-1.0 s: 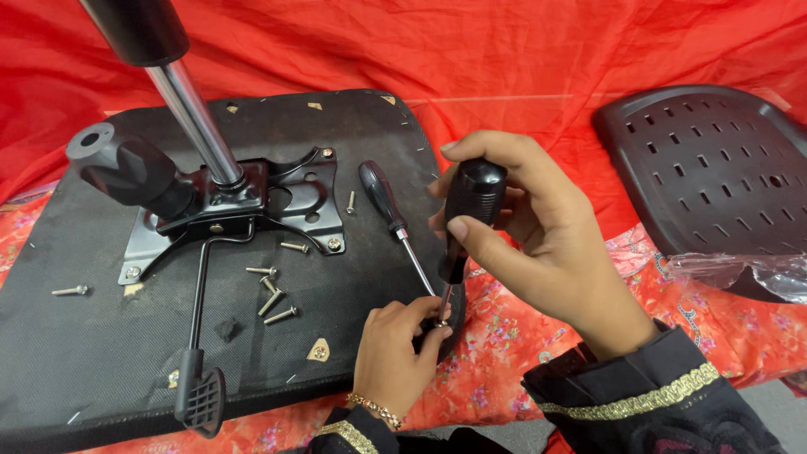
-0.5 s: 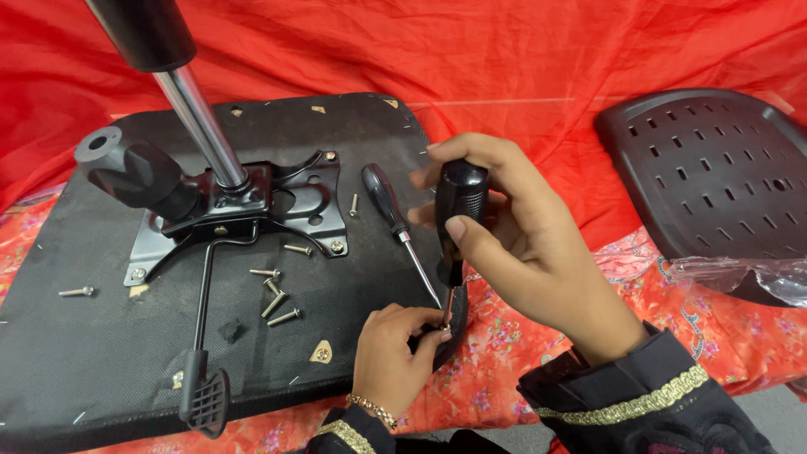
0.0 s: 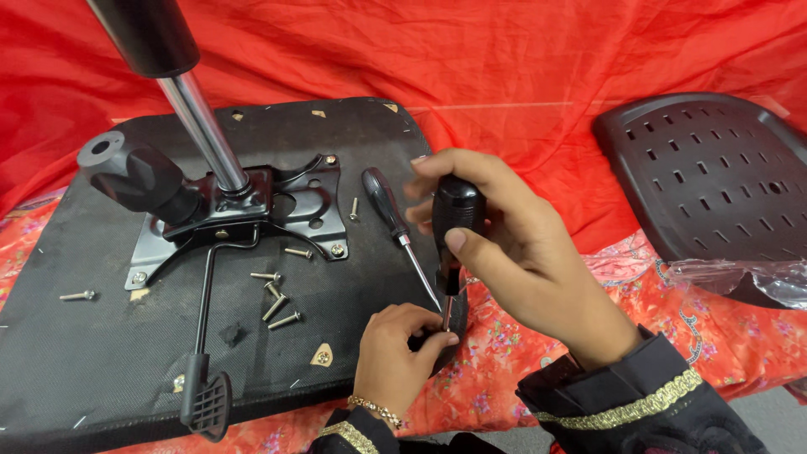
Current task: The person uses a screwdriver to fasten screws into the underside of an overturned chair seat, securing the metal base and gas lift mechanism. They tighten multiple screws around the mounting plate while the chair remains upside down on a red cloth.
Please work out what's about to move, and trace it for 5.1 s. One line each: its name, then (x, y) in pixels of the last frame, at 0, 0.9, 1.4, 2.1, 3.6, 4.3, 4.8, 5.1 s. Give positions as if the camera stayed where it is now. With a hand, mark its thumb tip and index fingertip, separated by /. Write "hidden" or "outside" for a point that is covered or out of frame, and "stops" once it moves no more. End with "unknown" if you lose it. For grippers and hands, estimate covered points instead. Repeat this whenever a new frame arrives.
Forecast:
right hand: (448, 248)/(433, 176) (458, 240)/(444, 169) (455, 245)/(442, 174) (431, 257)/(425, 179) (440, 246)/(442, 166) (434, 249)/(437, 196) (421, 257)/(433, 190) (443, 255)/(443, 171)

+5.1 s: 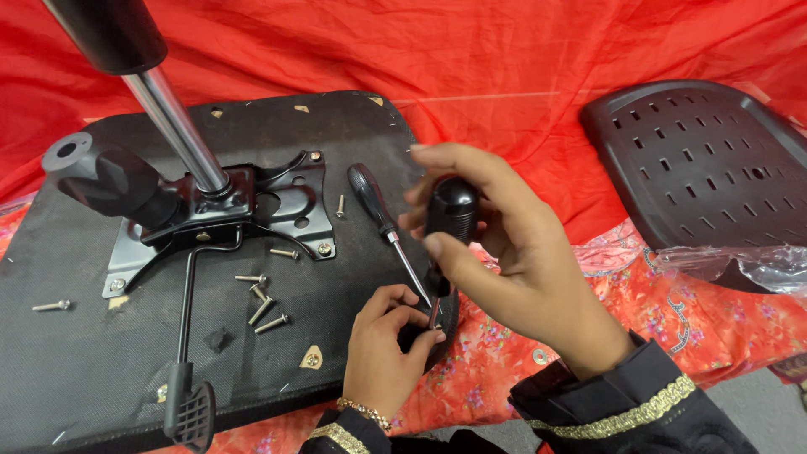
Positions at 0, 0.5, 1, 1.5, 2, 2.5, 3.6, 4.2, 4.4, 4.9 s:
black-handled screwdriver: (448, 237) (441, 234) (448, 234) (461, 235) (459, 238) (463, 237) (457, 244) (472, 243) (479, 237) (486, 234)
silver screw: (434, 329) (434, 329) (434, 329) (434, 328) (431, 331) (432, 331) (442, 344) stops
left hand: (440, 335)/(423, 325) (431, 338)/(436, 325) (433, 332)/(429, 295) (438, 334)/(438, 320) (427, 334)/(430, 313) (431, 336)/(434, 318) (449, 265)/(455, 234) (477, 281)/(468, 241) (494, 273)/(481, 223) (489, 271)/(479, 236)
right hand: (429, 252)/(426, 166) (446, 233)/(423, 168) (454, 231)/(431, 168) (469, 228)/(443, 173) (462, 235)/(450, 167) (468, 226)/(450, 165) (481, 235)/(455, 179) (466, 246)/(462, 202) (450, 244)/(469, 197) (465, 246)/(470, 187)

